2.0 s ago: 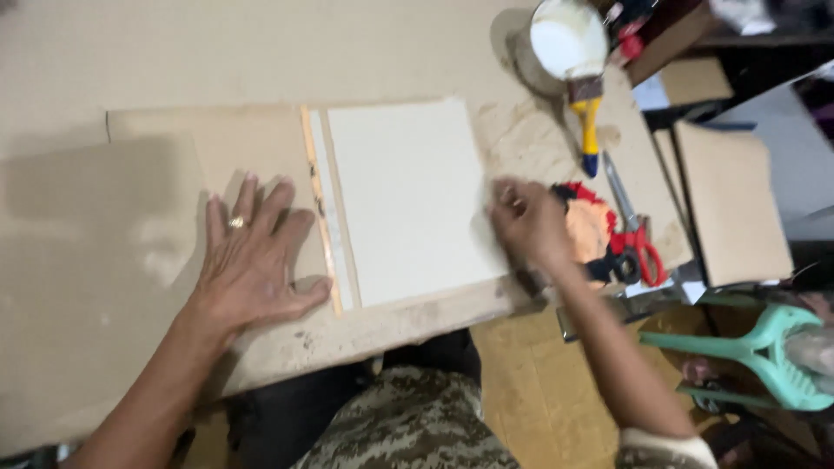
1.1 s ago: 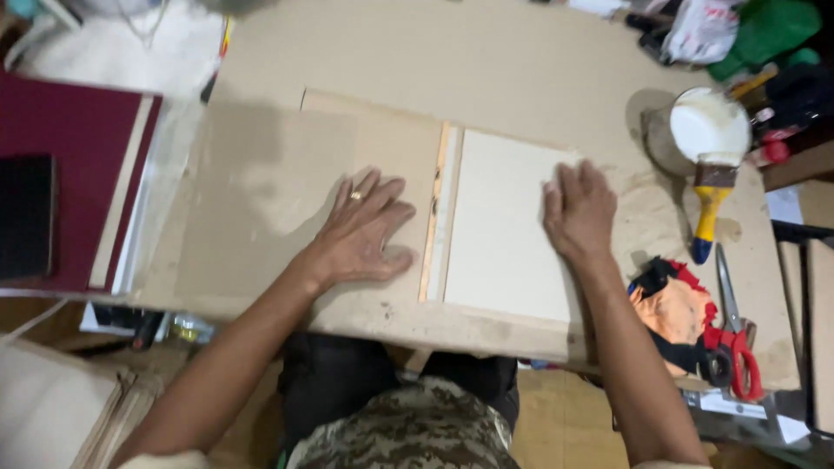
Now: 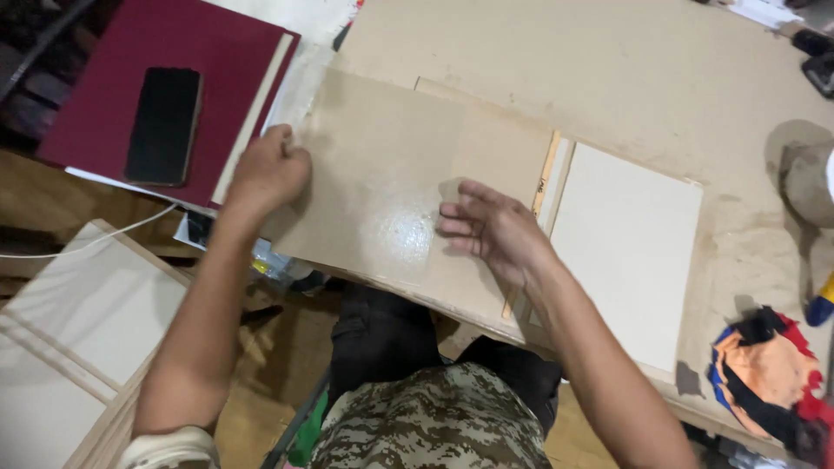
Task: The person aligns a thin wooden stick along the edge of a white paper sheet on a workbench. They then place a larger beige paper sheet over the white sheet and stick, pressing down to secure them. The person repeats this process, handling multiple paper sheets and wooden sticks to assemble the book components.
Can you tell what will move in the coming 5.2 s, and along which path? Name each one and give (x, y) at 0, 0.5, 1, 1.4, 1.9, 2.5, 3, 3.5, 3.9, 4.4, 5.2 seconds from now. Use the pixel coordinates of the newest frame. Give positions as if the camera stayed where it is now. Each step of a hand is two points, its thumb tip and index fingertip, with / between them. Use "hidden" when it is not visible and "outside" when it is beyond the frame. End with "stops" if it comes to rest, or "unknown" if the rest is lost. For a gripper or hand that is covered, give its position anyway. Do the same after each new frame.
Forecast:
white and beige cardboard sheet: (371, 176) (439, 175) (430, 160) (436, 193) (457, 199) stops
left hand: (308, 161)/(304, 142) (237, 95)/(304, 113) (343, 169)/(337, 155) (362, 172)/(362, 143) (404, 189)/(387, 149) (410, 190)/(390, 152) (411, 189)/(392, 152) (409, 190)/(394, 150) (407, 190)/(392, 149) (408, 189)/(394, 149) (407, 201)/(393, 159)
right hand: (464, 202)/(464, 191) (589, 166)/(587, 149) (555, 217)/(551, 201) (510, 293)/(516, 248) (511, 290)/(518, 270) (512, 289)/(519, 269) (511, 290)/(519, 269) (511, 289)/(518, 269) (511, 287)/(519, 268) (512, 287)/(519, 269) (508, 280)/(520, 239)

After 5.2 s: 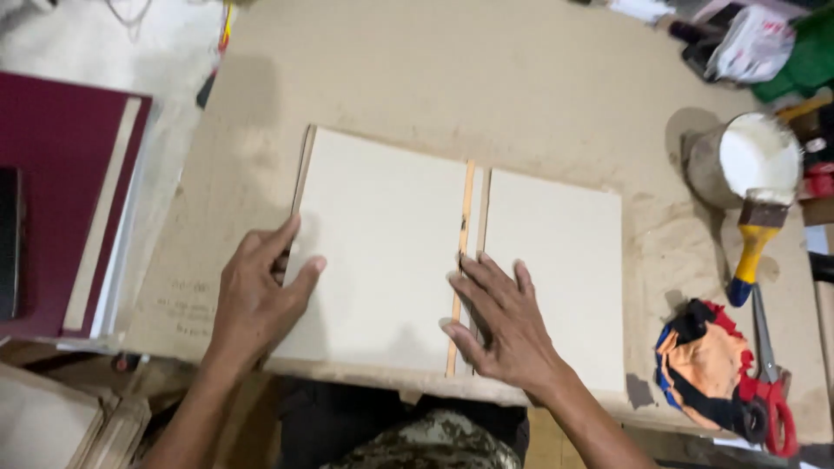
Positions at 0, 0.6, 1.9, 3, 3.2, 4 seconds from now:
thin wooden stick: (460, 267) (460, 267) (460, 267) (460, 267) (470, 263) (592, 134)
left hand: (316, 265)/(292, 219) (320, 264)/(299, 220) (297, 330)/(308, 221) (495, 257)/(489, 208) (492, 252)/(478, 196) (445, 194)/(462, 174)
right hand: (445, 329)/(450, 280) (455, 218)/(457, 189) (446, 210)/(453, 173) (508, 178)/(498, 168) (476, 158)/(468, 158) (647, 69)/(659, 64)

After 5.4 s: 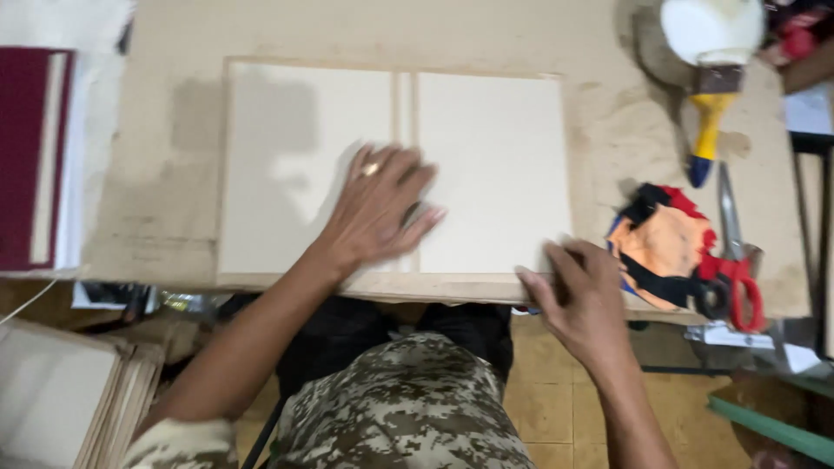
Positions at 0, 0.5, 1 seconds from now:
white and beige cardboard sheet: (308, 169) (292, 227) hidden
blue book cover with board-lined inside: (407, 176) (384, 236) (344, 185)
left hand: (434, 218)/(429, 174) (219, 336)/(251, 293) (57, 36)/(3, 93)
right hand: (522, 277)/(544, 244) (562, 340)/(547, 311) (699, 35)/(710, 74)

